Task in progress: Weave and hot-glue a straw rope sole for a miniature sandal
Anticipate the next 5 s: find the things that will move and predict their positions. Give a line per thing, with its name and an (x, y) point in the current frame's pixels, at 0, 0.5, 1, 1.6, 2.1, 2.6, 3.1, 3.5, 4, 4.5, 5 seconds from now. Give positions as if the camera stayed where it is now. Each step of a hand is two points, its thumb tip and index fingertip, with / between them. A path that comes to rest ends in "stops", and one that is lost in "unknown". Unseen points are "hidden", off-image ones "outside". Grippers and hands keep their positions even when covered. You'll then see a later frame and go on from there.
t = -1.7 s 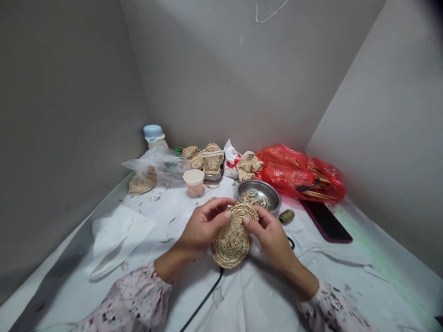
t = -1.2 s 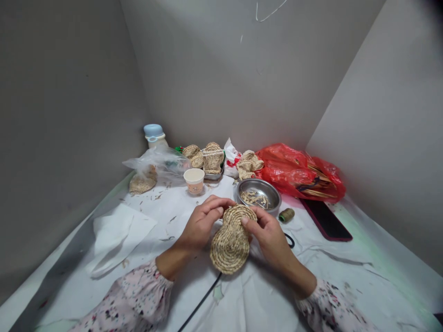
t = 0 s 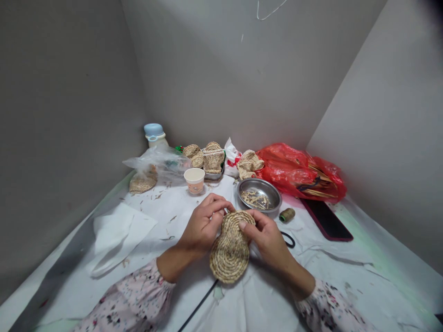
woven straw rope sole: (232, 246) (233, 245) (234, 236) (233, 238) (232, 244) (234, 230) (236, 209) (234, 201) (231, 201) stops
left hand: (222, 211)/(235, 216) (223, 207)/(229, 206) (228, 215)/(229, 214) (226, 217)/(235, 211) (225, 215)/(233, 216) (221, 206)/(227, 199) (228, 205)/(222, 194) (232, 208)/(231, 196) (231, 214)/(231, 205) (228, 210)/(230, 202) (229, 210)/(230, 201)
right hand: (240, 223)/(238, 222) (241, 222)/(239, 221) (245, 217)/(244, 215) (242, 220)/(242, 218) (241, 223)/(241, 222) (250, 214)/(247, 212) (254, 211)/(255, 201) (250, 214)/(250, 201) (260, 208)/(257, 203) (255, 211)/(253, 212) (251, 216)/(251, 220)

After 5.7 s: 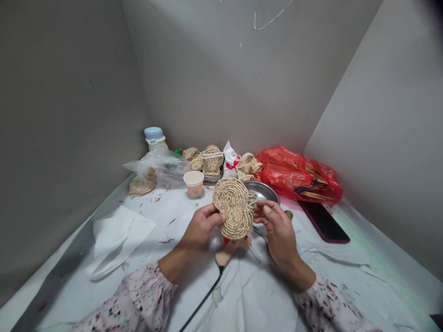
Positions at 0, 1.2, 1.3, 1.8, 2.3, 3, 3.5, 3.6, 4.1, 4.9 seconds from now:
woven straw rope sole: (233, 208) (236, 228) (239, 221) (240, 219) (252, 236) (252, 240) (238, 214) (241, 213) (241, 213) (244, 215)
left hand: (229, 217)/(233, 208) (222, 202)/(235, 210) (225, 204)/(235, 216) (235, 211)/(240, 219) (243, 223)/(254, 238) (247, 230)/(250, 247) (232, 211)/(240, 222) (235, 213)/(242, 225) (235, 214)/(235, 228) (237, 220)/(231, 237)
right hand: (262, 209)/(257, 206) (247, 217)/(242, 219) (252, 213)/(246, 215) (253, 229)/(238, 215) (262, 262)/(234, 229) (260, 264)/(232, 233) (251, 216)/(254, 231) (254, 214)/(254, 229) (248, 217)/(250, 233) (253, 220)/(255, 239)

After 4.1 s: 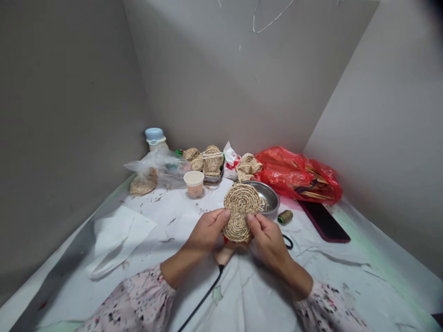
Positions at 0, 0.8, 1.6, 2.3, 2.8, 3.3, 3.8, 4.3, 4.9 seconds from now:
woven straw rope sole: (240, 211) (244, 213) (243, 214) (239, 216) (244, 219) (247, 221) stops
left hand: (235, 212)/(235, 226) (237, 218)/(230, 235) (236, 215)/(230, 232) (237, 213)/(239, 223) (240, 220)/(243, 222) (241, 222)/(244, 215) (239, 221)/(239, 236) (250, 239)/(241, 226) (258, 243)/(242, 211)
right hand: (248, 215)/(249, 231) (253, 219)/(255, 237) (252, 220)/(252, 236) (250, 221)/(245, 233) (246, 223)/(240, 224) (247, 225)/(238, 226) (244, 225)/(234, 227) (240, 228)/(235, 232) (242, 231)/(238, 220)

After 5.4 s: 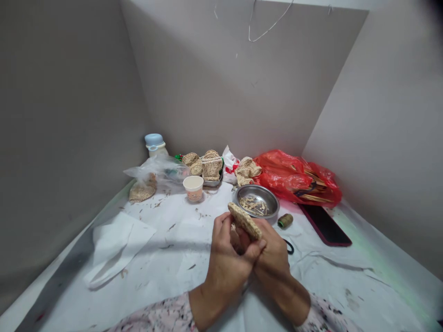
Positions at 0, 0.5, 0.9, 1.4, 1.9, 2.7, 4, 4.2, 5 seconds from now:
left hand: (257, 240)/(242, 217) (256, 243)/(243, 222) (255, 241)/(245, 225) (255, 243)/(247, 230) (255, 243)/(246, 230) (254, 242)/(245, 227) (258, 245)/(248, 232) (258, 245)/(248, 231) (233, 217)/(234, 217)
right hand: (243, 232)/(239, 220) (242, 234)/(238, 219) (242, 234)/(236, 223) (242, 234)/(237, 224) (241, 234)/(237, 223) (241, 235)/(235, 225) (242, 238)/(237, 237) (241, 238)/(236, 238) (253, 219)/(248, 229)

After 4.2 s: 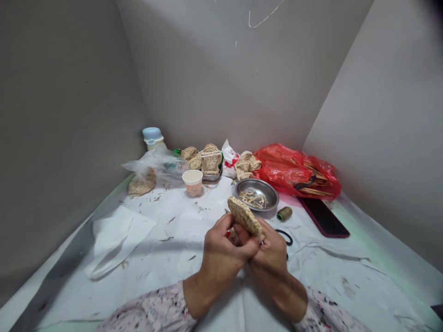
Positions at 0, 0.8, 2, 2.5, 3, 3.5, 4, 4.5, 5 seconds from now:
woven straw rope sole: (244, 218) (243, 206) (253, 230) (254, 225) (257, 226) (259, 228) stops
left hand: (257, 235)/(247, 222) (232, 209)/(233, 209) (246, 215)/(253, 227) (246, 213)/(254, 218) (249, 219)/(252, 223) (250, 221)/(248, 220) (251, 219)/(253, 221) (252, 229)/(246, 221) (252, 229)/(247, 222)
right hand: (240, 229)/(235, 229) (252, 210)/(247, 221) (261, 249)/(234, 224) (254, 252)/(235, 209) (253, 259)/(235, 211) (256, 267)/(235, 213) (258, 263)/(233, 213) (258, 260)/(237, 215) (259, 257)/(238, 221)

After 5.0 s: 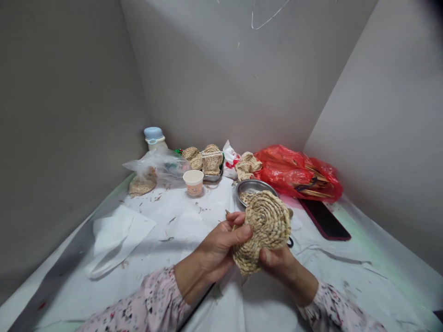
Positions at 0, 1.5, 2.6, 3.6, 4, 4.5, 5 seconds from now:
woven straw rope sole: (261, 230) (248, 211) (241, 213) (243, 217) (243, 218) (244, 217) (245, 211)
left hand: (253, 230)/(248, 223) (247, 212)/(249, 213) (236, 212)/(237, 229) (236, 219)/(237, 234) (236, 218)/(238, 234) (236, 218)/(239, 234) (238, 215)/(237, 229)
right hand: (260, 259)/(239, 222) (255, 219)/(242, 208) (253, 215)/(250, 233) (252, 219)/(246, 238) (251, 219)/(245, 238) (251, 219)/(246, 238) (256, 214)/(252, 233)

